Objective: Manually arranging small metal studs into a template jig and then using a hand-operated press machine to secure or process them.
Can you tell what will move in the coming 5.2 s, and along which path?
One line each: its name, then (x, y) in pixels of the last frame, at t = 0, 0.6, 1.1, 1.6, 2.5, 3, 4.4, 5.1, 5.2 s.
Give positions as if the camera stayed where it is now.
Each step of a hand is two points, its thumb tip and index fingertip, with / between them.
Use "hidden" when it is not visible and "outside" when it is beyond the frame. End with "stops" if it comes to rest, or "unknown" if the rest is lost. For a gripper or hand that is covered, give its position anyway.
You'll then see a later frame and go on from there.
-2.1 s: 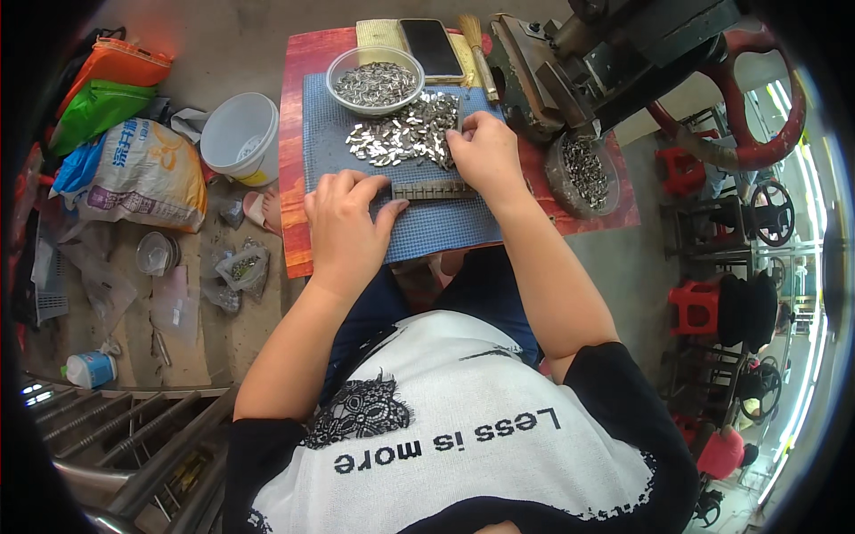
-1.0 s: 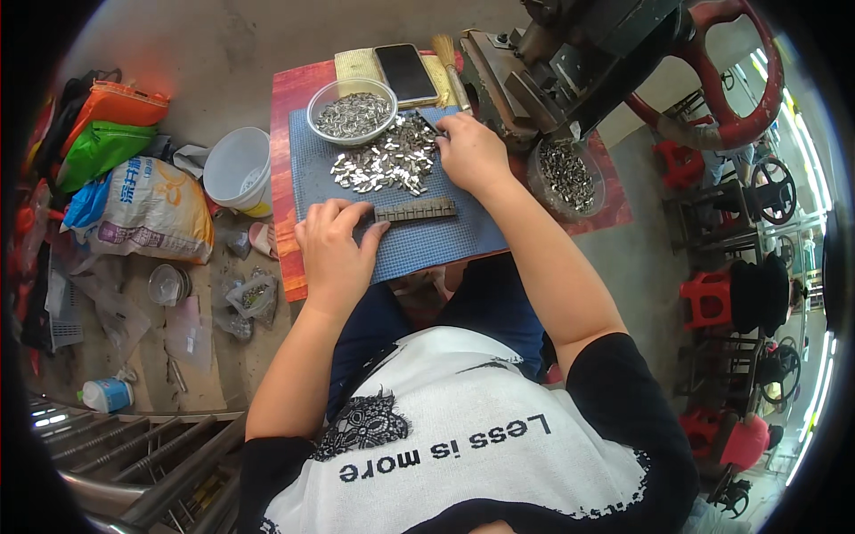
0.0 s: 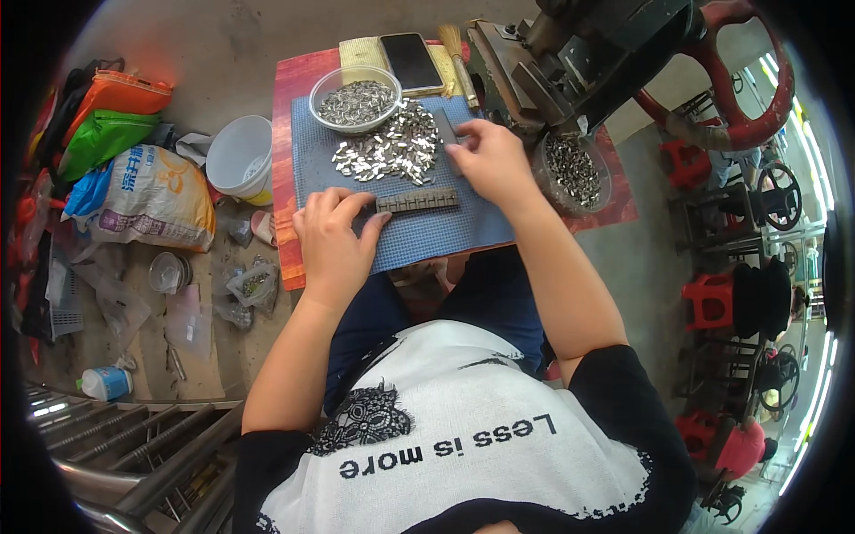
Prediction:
slotted metal template jig: (417, 200) (409, 204) (406, 208) (414, 212) (527, 92) (533, 96) (528, 80) (533, 94) (536, 94)
flat gray metal cover plate: (448, 136) (420, 189) (404, 202) (413, 202) (543, 86) (561, 98) hidden hidden hidden
left hand: (382, 216)/(369, 203) (371, 204)/(367, 201) (379, 207)/(371, 202) (384, 219)/(373, 208) (551, 136)/(500, 53) (554, 133)/(504, 52) (544, 101)/(487, 19) (553, 134)/(494, 41) (551, 136)/(495, 41)
right hand: (449, 147)/(458, 136) (446, 198)/(440, 179) (431, 212)/(426, 194) (444, 218)/(435, 189) (551, 98)/(560, 91) (561, 81)/(563, 79) (738, 115)/(749, 119) (714, 121)/(728, 138) (673, 106)/(690, 117)

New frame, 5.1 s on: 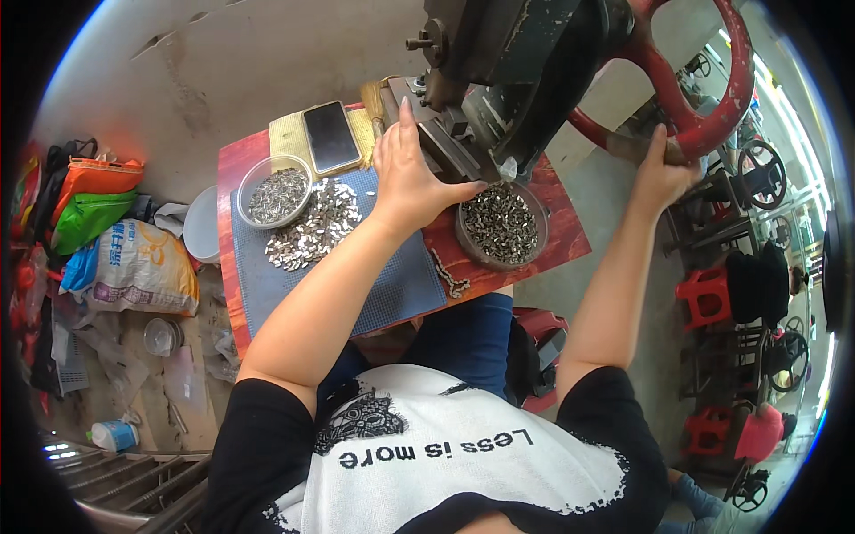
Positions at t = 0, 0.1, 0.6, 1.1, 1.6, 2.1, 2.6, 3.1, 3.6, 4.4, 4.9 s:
slotted metal template jig: (448, 151) (450, 150) (458, 151) (462, 201) (388, 227) (349, 288) (358, 286) (358, 286) (358, 286) (349, 288) (331, 295)
flat gray metal cover plate: hidden hidden (492, 153) (521, 189) (488, 203) (361, 223) stops
left hand: (476, 188)/(400, 102) (475, 190)/(400, 102) (485, 192)/(425, 84) (470, 247)/(442, 144) (384, 236)/(367, 189) (321, 301)/(311, 278) (341, 264)/(341, 254) (346, 261)/(349, 255) (331, 253)/(326, 244) (312, 294)/(311, 287) (308, 258)/(303, 251)
right hand: (665, 129)/(685, 144) (609, 127)/(633, 133) (496, 147)/(493, 134) (514, 201)/(521, 192) (475, 217)/(471, 211) (357, 258)/(360, 248) (368, 252)/(368, 245) (370, 257)/(366, 246) (383, 284)/(380, 274) (377, 242)/(375, 233) (378, 284)/(374, 274)

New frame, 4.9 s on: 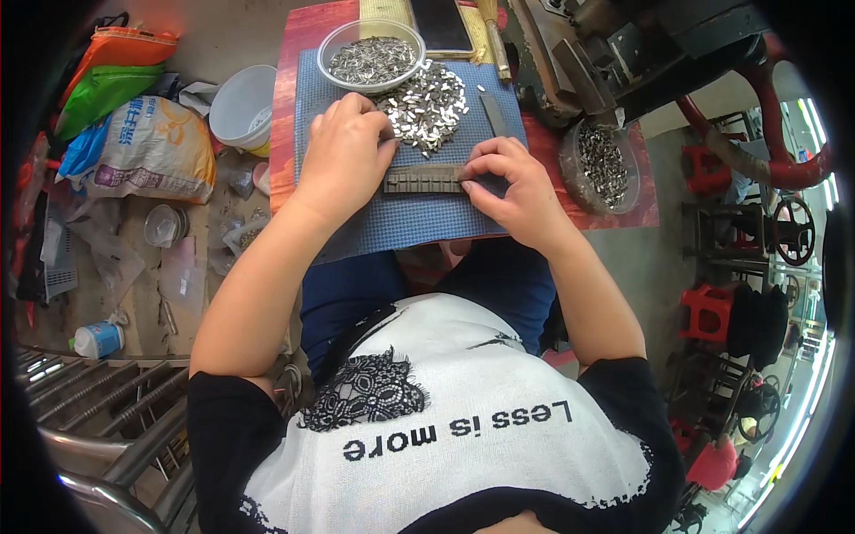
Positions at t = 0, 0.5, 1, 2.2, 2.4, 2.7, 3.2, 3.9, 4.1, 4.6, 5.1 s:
left hand: (387, 140)/(383, 130) (387, 149)/(384, 143) (401, 180)/(397, 169) (409, 169)/(404, 162) (412, 174)/(407, 162) (409, 184)/(407, 173) (431, 156)/(431, 146) (402, 155)/(399, 147) (393, 156)/(397, 148) (396, 159)/(394, 146) (394, 159)/(391, 144)
right hand: (469, 187)/(467, 175) (485, 95)/(486, 95) (478, 86)/(487, 85) (445, 157)/(449, 148) (440, 151)/(447, 144) (452, 152)/(456, 145) (466, 148)/(470, 140) (447, 184)/(447, 172) (447, 186)/(447, 175) (432, 156)/(438, 149) (434, 187)/(435, 178)

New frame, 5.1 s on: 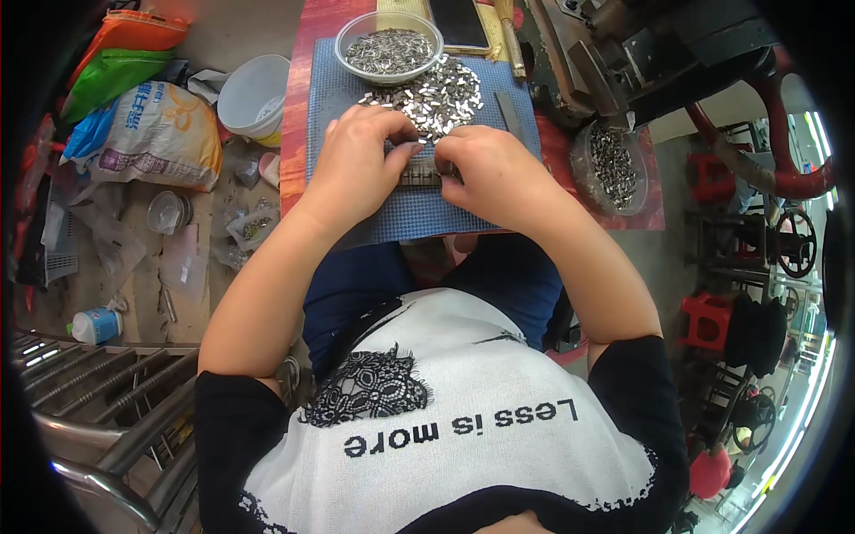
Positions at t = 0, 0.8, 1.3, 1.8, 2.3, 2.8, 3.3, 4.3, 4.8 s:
slotted metal template jig: (425, 176) (439, 176) stops
left hand: (409, 151)/(406, 135) (409, 187)/(402, 169) (374, 89)/(374, 66) (390, 65)/(399, 52) (390, 56)/(395, 45) (391, 51)/(396, 37) (392, 46)/(396, 34) (391, 43)/(381, 34) (393, 40)/(385, 29)
right hand: (447, 181)/(449, 171) (465, 166)/(483, 156) (461, 162)/(483, 155) (468, 136)/(484, 136) (387, 41)/(404, 52) (388, 33)/(398, 38) (384, 37)/(399, 43) (387, 28)/(394, 34) (389, 26)/(393, 29)

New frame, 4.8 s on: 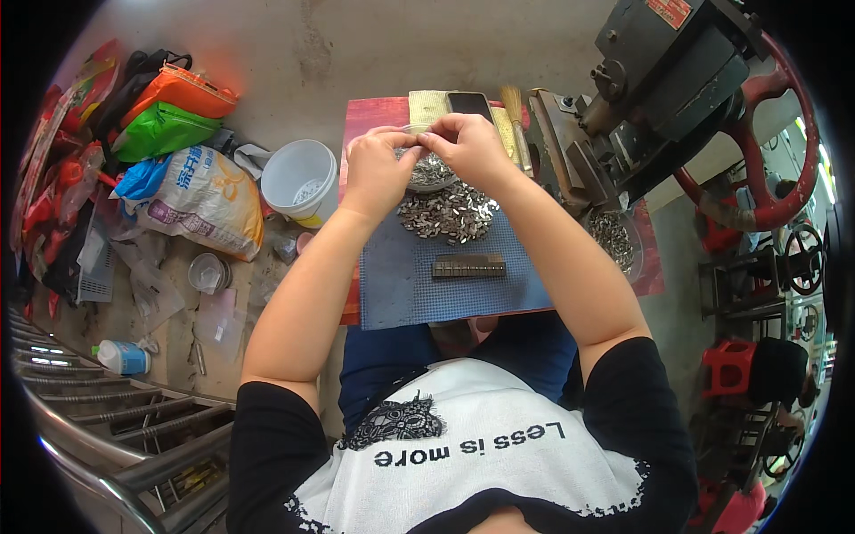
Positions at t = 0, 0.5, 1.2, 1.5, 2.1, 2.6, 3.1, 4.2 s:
slotted metal template jig: (469, 268) (469, 268) (469, 268) (453, 269) (446, 268) (447, 267) (447, 267) (461, 267)
left hand: (427, 151)/(419, 140) (422, 147)/(420, 136) (423, 174)/(412, 164) (441, 273)/(426, 255) (444, 274)/(428, 263) unknown
right hand: (423, 138)/(426, 140) (421, 138)/(424, 138) (435, 165)/(438, 165) (444, 253)/(447, 247) (447, 259)/(448, 250) (445, 257)/(452, 249) (452, 258)/(458, 251) (478, 258)/(482, 249)

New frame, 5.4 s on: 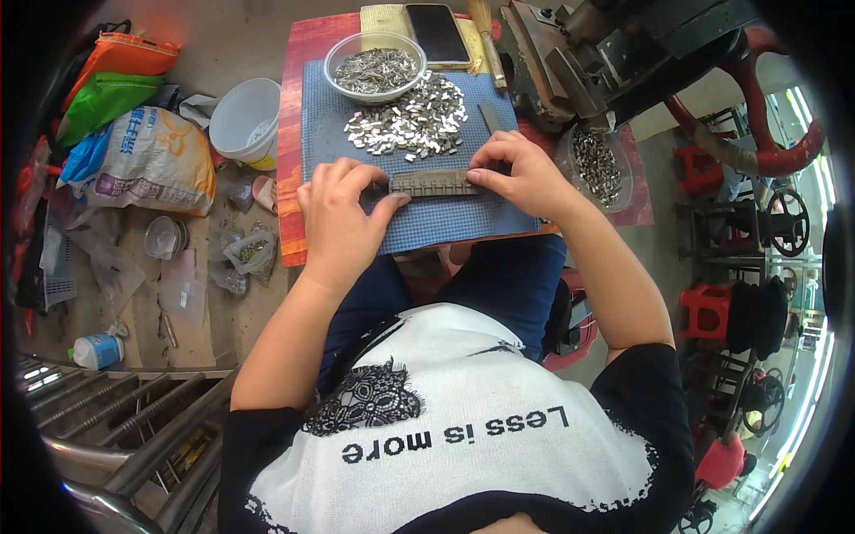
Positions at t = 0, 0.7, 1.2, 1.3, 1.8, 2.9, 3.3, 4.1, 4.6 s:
slotted metal template jig: (430, 187) (432, 192) (432, 190) (432, 189) (418, 192) (407, 195) (440, 188) (426, 189) (444, 192)
flat gray metal cover plate: (490, 119) (490, 119) (490, 119) (490, 119) (490, 119) (490, 119) (501, 130) (436, 183) (471, 181)
left hand: (401, 199)/(383, 187) (403, 202)/(386, 188) (401, 200)/(384, 187) (402, 200)/(385, 186) (386, 202)/(371, 191) (375, 204)/(359, 194) (406, 195)/(390, 185) (405, 185)/(395, 181) (417, 195)/(408, 172)
right hand: (473, 178)/(477, 172) (418, 68)/(426, 59) (474, 178)/(476, 170) (472, 179)/(474, 171) (482, 185)/(490, 176) (393, 71)/(407, 63) (485, 124)/(502, 123) (451, 195)/(447, 175) (479, 199)/(477, 178)

